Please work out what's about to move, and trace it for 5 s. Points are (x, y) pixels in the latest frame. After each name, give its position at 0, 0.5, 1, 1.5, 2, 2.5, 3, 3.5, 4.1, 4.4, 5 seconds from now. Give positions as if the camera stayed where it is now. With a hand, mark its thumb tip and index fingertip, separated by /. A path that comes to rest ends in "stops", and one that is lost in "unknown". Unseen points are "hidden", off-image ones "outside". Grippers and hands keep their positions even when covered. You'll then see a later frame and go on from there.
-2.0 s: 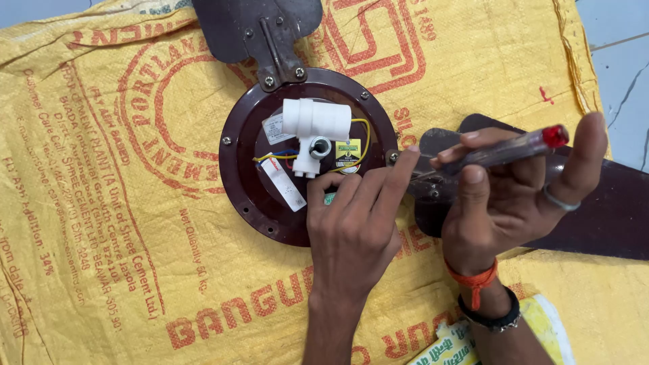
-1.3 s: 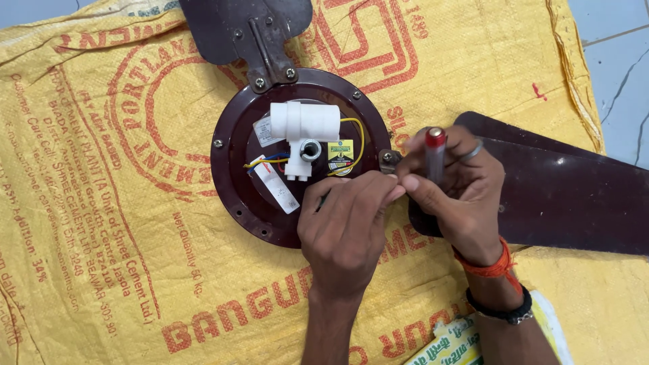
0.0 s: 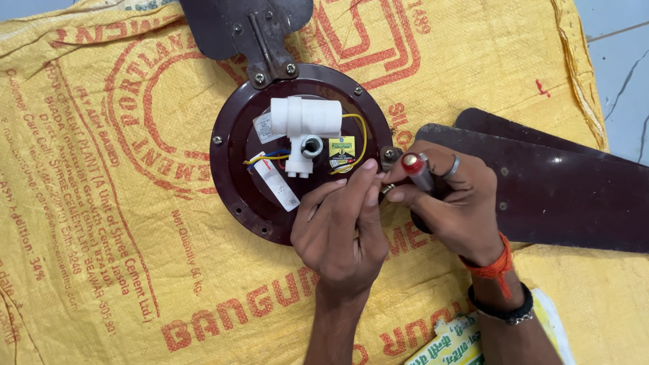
clear tester screwdriver with red cap: (420, 175) (398, 241) (429, 208) (479, 108) (472, 129) (462, 138) (491, 144) (454, 163) (447, 170) (444, 171) (438, 172)
small metal screw: (387, 189) (372, 235) (372, 235) hidden hidden hidden hidden hidden hidden hidden hidden
left hand: (370, 180)/(367, 164) (332, 197)/(335, 179) (336, 193)/(341, 177) (353, 182)/(356, 165) (355, 178)/(357, 159) (368, 172)/(366, 162) (366, 169)/(363, 161) (362, 178)/(379, 153) (371, 184)/(394, 147) (386, 177)/(393, 148) (392, 176)/(393, 146)
right hand: (389, 192)/(394, 176) (397, 247)/(399, 231) (398, 229)/(392, 221) (448, 152)/(457, 118) (425, 143)/(448, 130) (416, 150)/(426, 133) (426, 156)/(449, 122) (407, 173)/(438, 127) (400, 174)/(434, 129) (398, 174)/(428, 130) (403, 185)/(443, 146)

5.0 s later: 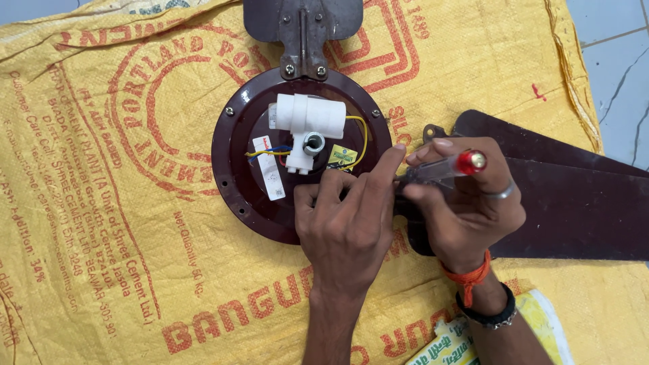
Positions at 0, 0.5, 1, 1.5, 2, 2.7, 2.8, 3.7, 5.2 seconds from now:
clear tester screwdriver with red cap: (438, 170) (445, 166) (451, 173) (441, 176) (445, 179) (439, 174) (430, 185) (445, 172) (454, 182)
left hand: (393, 175)/(394, 144) (360, 189)/(389, 138) (362, 190)/(386, 140) (362, 190)/(387, 138) (363, 193)/(386, 140) (360, 188)/(376, 138) (361, 188)/(380, 138) (354, 188)/(369, 139) (382, 182)/(393, 167)
right hand: (404, 183)/(442, 144) (409, 173)/(440, 142) (409, 175)/(455, 160) (402, 180)/(444, 159) (403, 180)/(451, 158) (404, 173)/(428, 156) (398, 177)/(421, 162) (409, 175)/(432, 154) (418, 184)/(451, 154)

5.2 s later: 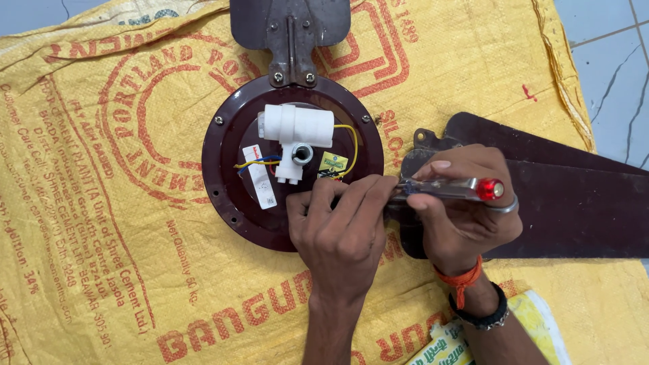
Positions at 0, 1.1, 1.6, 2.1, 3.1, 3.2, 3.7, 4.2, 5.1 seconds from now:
clear tester screwdriver with red cap: (448, 189) (502, 93) (467, 136) (538, 93) (480, 179) (471, 185) (458, 191) (441, 180) (439, 183)
left hand: (377, 189)/(387, 173) (364, 185)/(378, 170) (364, 185)/(378, 172) (366, 183)/(378, 170) (353, 184)/(365, 161) (354, 187)/(368, 161) (379, 194)/(388, 175) (387, 188)/(383, 178) (392, 191)/(386, 177)
right hand: (412, 191)/(444, 160) (484, 107)/(482, 107) (462, 121)/(462, 121) (515, 104)/(524, 93) (486, 198)/(480, 156) (474, 202)/(469, 163) (436, 194)/(448, 156) (399, 184)/(432, 145) (399, 186)/(435, 149)

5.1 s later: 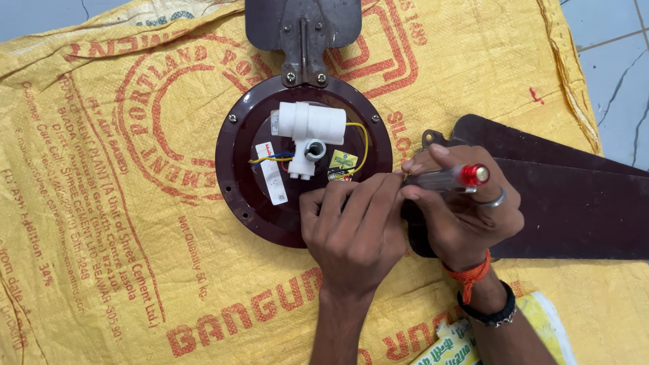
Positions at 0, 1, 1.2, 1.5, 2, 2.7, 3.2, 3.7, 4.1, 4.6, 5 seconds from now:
clear tester screwdriver with red cap: (442, 179) (434, 184) (433, 185) (433, 184) (422, 179) (426, 180) (429, 179) (433, 182) (427, 180) stops
left hand: (397, 188)/(391, 175) (386, 188)/(391, 174) (390, 184)/(386, 179) (395, 185)/(389, 175) (385, 187)/(386, 177) (385, 187)/(389, 172) (388, 185)/(389, 176) (390, 185)/(389, 179) (392, 184)/(386, 177) (391, 185)/(387, 174) (373, 185)/(382, 168)
right hand: (403, 183)/(438, 147) (392, 183)/(411, 168) (400, 185)/(406, 171) (388, 185)/(408, 165) (392, 193)/(401, 166) (389, 191)/(409, 166) (400, 192)/(402, 161) (398, 185)/(398, 168) (390, 184)/(400, 164) (389, 185)/(403, 167) (403, 187)/(389, 164)

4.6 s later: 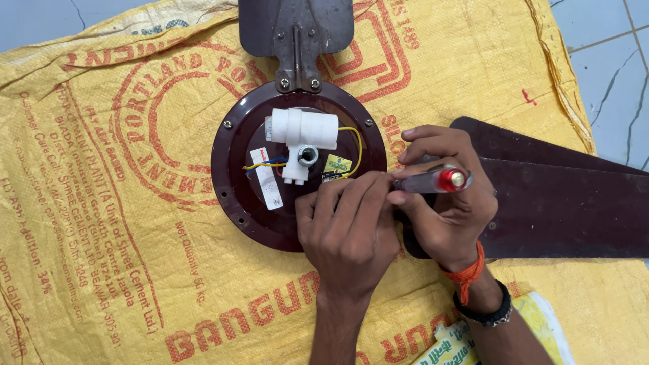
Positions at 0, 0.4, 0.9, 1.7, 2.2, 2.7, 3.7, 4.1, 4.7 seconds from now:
left hand: (387, 187)/(384, 176) (369, 186)/(378, 170) (387, 187)/(385, 180) (388, 188)/(386, 174) (391, 188)/(389, 178) stops
right hand: (385, 187)/(398, 169) (398, 189)/(385, 167) (383, 190)/(398, 172) (393, 185)/(397, 168) (388, 187)/(399, 168) (387, 192)/(400, 172) (386, 192)/(397, 173) (385, 200)/(404, 166) (388, 194)/(392, 171)

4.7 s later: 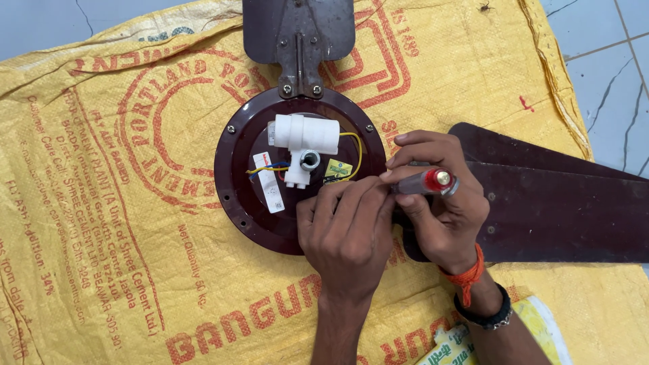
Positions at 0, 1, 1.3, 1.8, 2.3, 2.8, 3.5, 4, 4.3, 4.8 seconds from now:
clear tester screwdriver with red cap: (415, 184) (427, 184) (436, 179) (434, 182) (432, 183) (430, 178) (434, 179) (433, 182) (429, 182) (430, 176)
right hand: (386, 195)/(389, 173) (392, 195)/(392, 165) (396, 187)/(400, 172) (395, 192)/(401, 173) (392, 195)/(403, 164) (404, 193)/(393, 169) (387, 195)/(408, 166) (397, 190)/(394, 172) (392, 197)/(403, 165) (394, 192)/(398, 168)

